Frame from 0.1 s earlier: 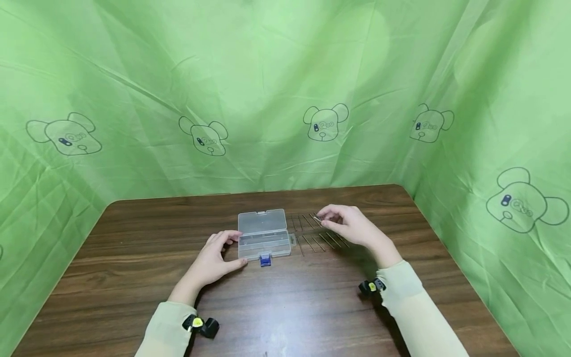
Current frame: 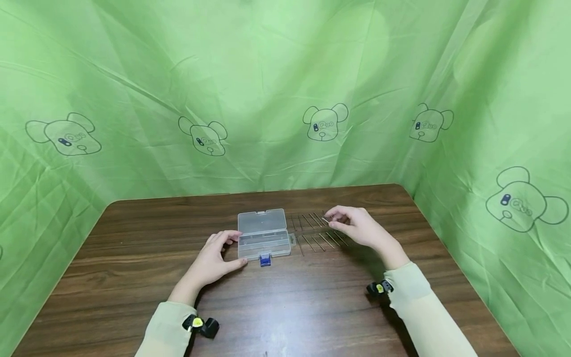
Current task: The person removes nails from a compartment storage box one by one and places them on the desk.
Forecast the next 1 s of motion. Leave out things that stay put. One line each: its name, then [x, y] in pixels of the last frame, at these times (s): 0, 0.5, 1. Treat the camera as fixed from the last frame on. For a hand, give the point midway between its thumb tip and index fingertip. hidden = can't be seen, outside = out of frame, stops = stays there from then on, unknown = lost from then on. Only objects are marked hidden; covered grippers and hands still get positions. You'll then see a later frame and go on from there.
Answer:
thin metal nail: [327, 220] [346, 231] [347, 236]
right hand: [327, 222] [347, 232] [347, 237]

